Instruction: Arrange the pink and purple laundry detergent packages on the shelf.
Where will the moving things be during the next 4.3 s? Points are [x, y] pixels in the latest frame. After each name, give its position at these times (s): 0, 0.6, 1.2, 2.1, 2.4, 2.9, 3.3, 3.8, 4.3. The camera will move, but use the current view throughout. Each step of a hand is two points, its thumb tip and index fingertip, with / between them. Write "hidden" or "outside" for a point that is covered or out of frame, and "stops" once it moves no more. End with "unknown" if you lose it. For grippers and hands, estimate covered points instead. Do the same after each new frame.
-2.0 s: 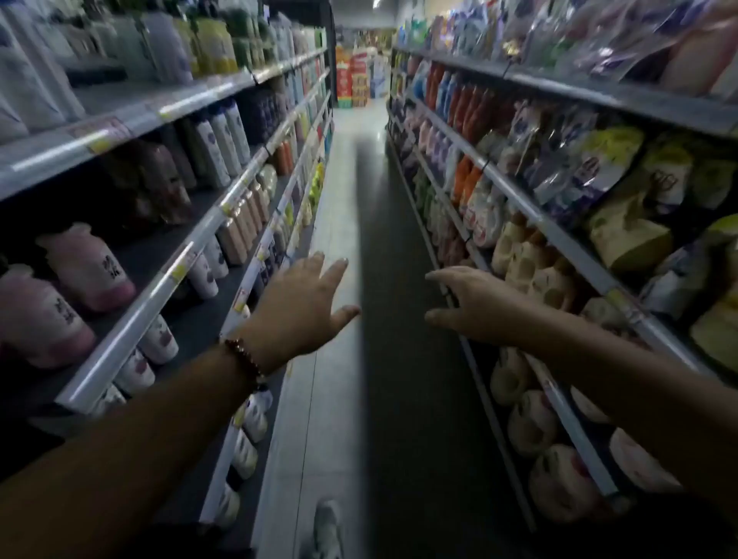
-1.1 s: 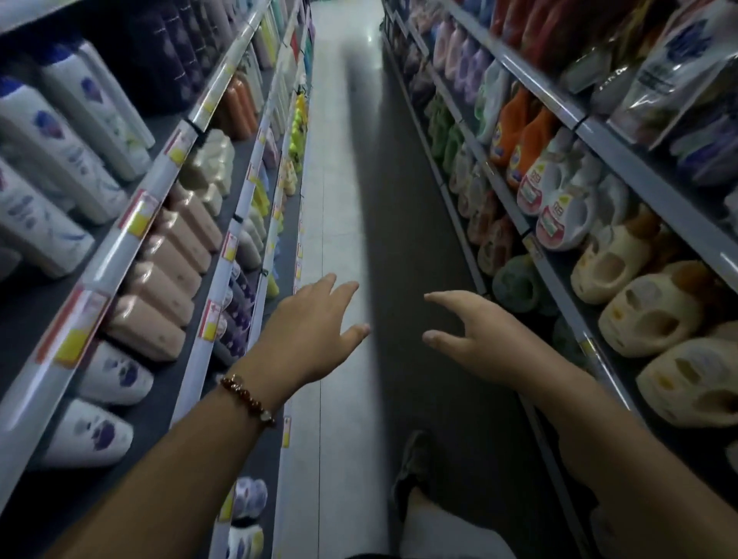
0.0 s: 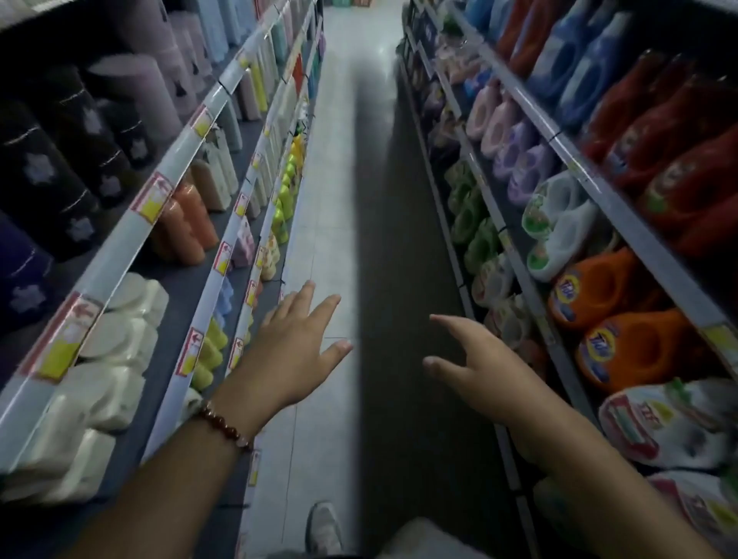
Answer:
left hand: [352, 335]/[337, 285] [387, 157]/[379, 139] [382, 46]/[372, 31] outside outside outside outside outside outside
right hand: [422, 357]/[429, 307] [425, 178]/[431, 163] [410, 50]/[414, 33] outside outside outside outside outside outside

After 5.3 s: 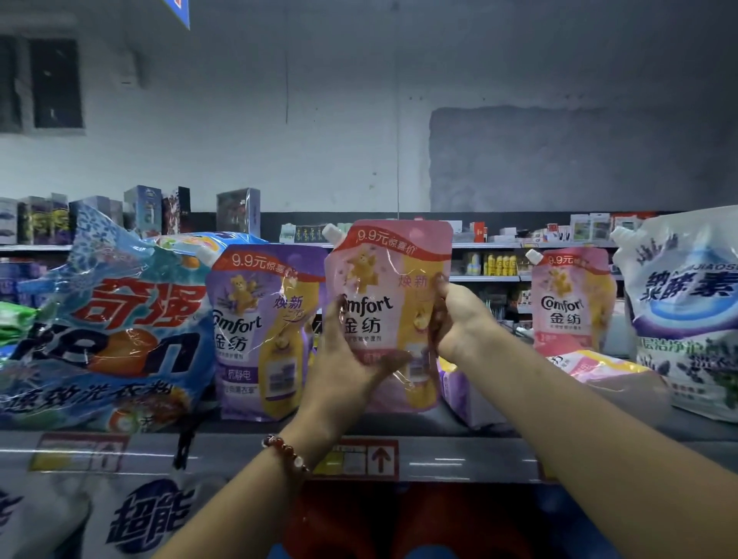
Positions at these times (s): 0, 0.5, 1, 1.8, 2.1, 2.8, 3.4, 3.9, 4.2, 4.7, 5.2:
pink Comfort pouch: [389, 313] [357, 329] stops
purple Comfort pouch: [470, 394] [470, 394] [470, 394] [483, 376] [480, 380] [480, 379] [485, 330] [491, 304] [484, 315] [464, 333] [467, 332]
left hand: [416, 357]/[344, 289] [380, 369]/[310, 306] [380, 364]/[307, 304] [500, 374]/[469, 328] [500, 376]/[482, 353] [500, 380]/[482, 342] [504, 345]/[472, 322] [559, 360]/[450, 298] [542, 366]/[463, 288] [508, 405]/[467, 320] [500, 398]/[468, 318]
right hand: [429, 274]/[418, 285] [400, 288]/[402, 318] [406, 301]/[405, 315] [476, 319]/[490, 347] [453, 324]/[470, 351] [463, 324]/[467, 333] [479, 275]/[483, 279] [506, 254]/[500, 259] [520, 269]/[511, 270] [509, 294]/[494, 289] [515, 295]/[503, 301]

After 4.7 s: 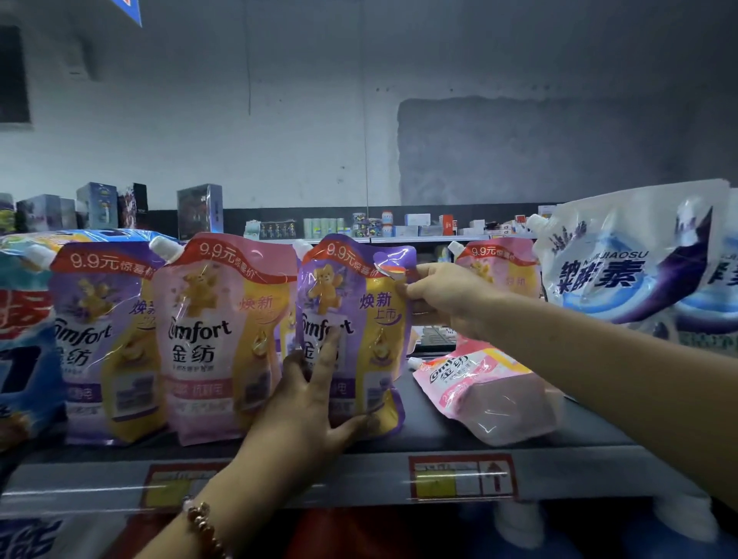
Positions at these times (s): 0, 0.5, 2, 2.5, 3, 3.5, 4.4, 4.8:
pink Comfort pouch: [490, 392] [490, 392] [502, 392] [491, 381] [490, 358] [490, 310] [498, 322] [505, 322]
left hand: [383, 416]/[334, 321] [373, 408]/[337, 319] [499, 406]/[497, 364] [505, 394]/[485, 371] [498, 346]/[454, 322] [548, 379]/[462, 293] [535, 399]/[508, 314] [533, 414]/[498, 336]
right hand: [399, 290]/[384, 286] [401, 291]/[393, 298] [475, 351]/[493, 364] [492, 346]/[497, 356] [487, 300]/[490, 307] [497, 264]/[493, 271] [542, 336]/[537, 311] [557, 384]/[539, 333]

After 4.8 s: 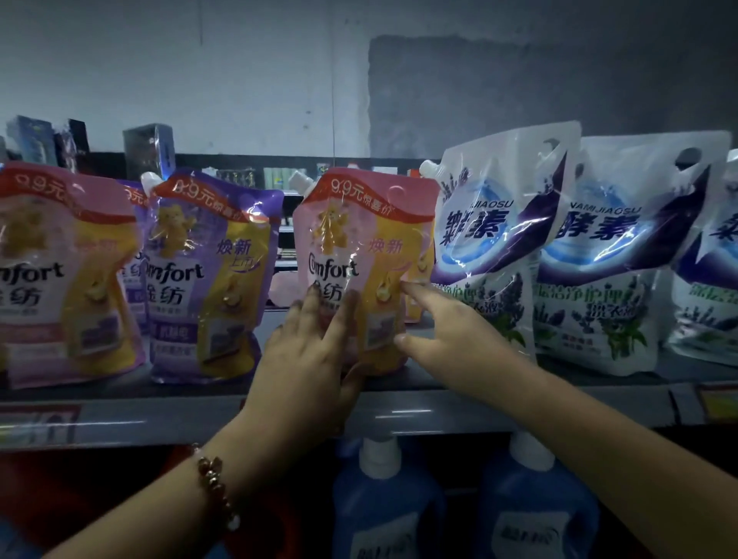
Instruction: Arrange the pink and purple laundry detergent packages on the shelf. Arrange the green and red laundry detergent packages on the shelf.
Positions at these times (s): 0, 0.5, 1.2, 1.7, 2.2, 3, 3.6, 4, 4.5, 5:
pink Comfort pouch: [363, 271] [395, 281] stops
left hand: [370, 360]/[347, 283] [401, 414]/[384, 310] outside outside outside outside outside outside outside outside
right hand: [392, 331]/[389, 282] [425, 402]/[422, 306] outside outside outside outside outside outside outside outside

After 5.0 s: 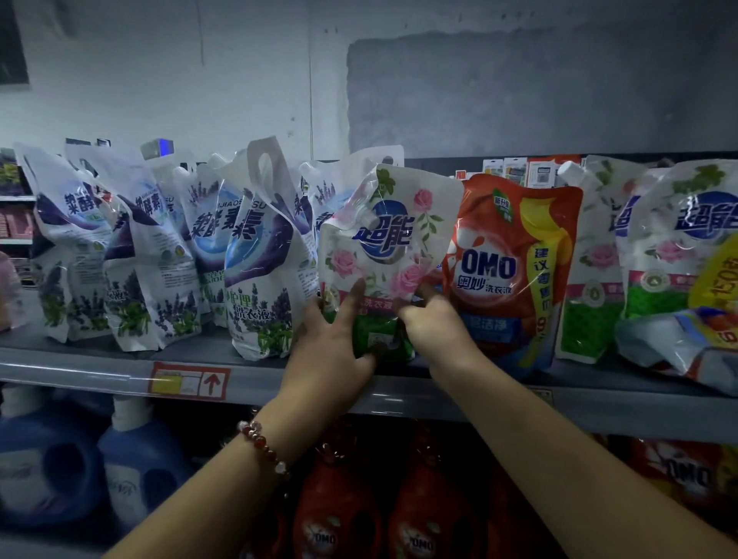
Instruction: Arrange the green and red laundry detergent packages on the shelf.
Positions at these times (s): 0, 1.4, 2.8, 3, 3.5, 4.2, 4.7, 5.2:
red OMO pouch with white back label: [680, 346] [680, 346] outside outside [721, 276] [670, 295] [688, 295] [697, 274]
left hand: [372, 352]/[361, 276] [609, 436]/[603, 339] [721, 341]/[692, 315] [713, 312]/[691, 298] outside/[690, 300] [715, 346]/[628, 293] [721, 343]/[644, 274] outside
right hand: [395, 301]/[392, 282] [684, 454]/[699, 366] outside outside outside [680, 223]/[668, 224] outside/[724, 191] outside

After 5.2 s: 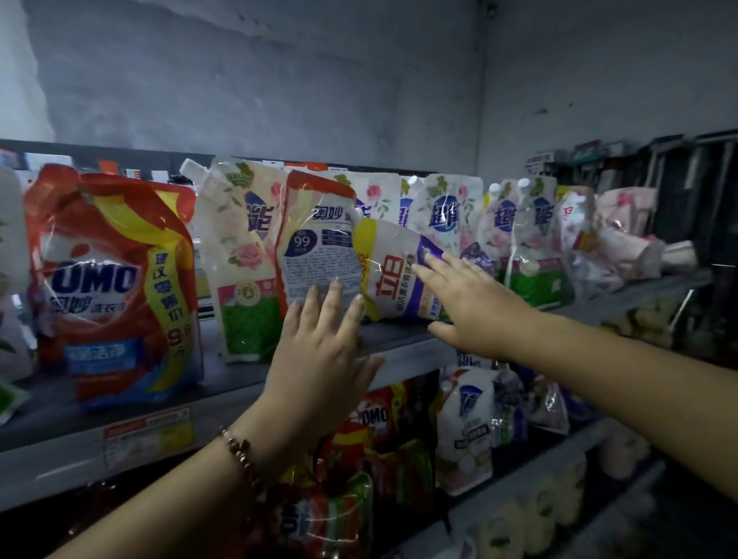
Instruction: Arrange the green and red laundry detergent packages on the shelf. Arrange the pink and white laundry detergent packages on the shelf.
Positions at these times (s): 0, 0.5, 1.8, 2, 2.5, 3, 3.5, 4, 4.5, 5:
purple, white and yellow Liby pouch: [409, 274] [409, 274] [429, 267] [437, 255] [419, 235] [416, 253] [394, 283] stops
left hand: [383, 352]/[353, 301] [440, 332]/[414, 276] [460, 306]/[428, 270] [470, 295]/[430, 260] [476, 291]/[421, 232] [457, 308]/[422, 252] [523, 392]/[491, 345] [599, 477]/[560, 420] [695, 509]/[634, 447] outside/[732, 352]
right hand: [424, 321]/[412, 255] [467, 321]/[461, 261] [454, 224]/[452, 236] [472, 215]/[470, 223] [479, 222]/[464, 230] [465, 267]/[460, 263] [541, 377]/[527, 332] [647, 483]/[620, 427] outside/[737, 451] outside

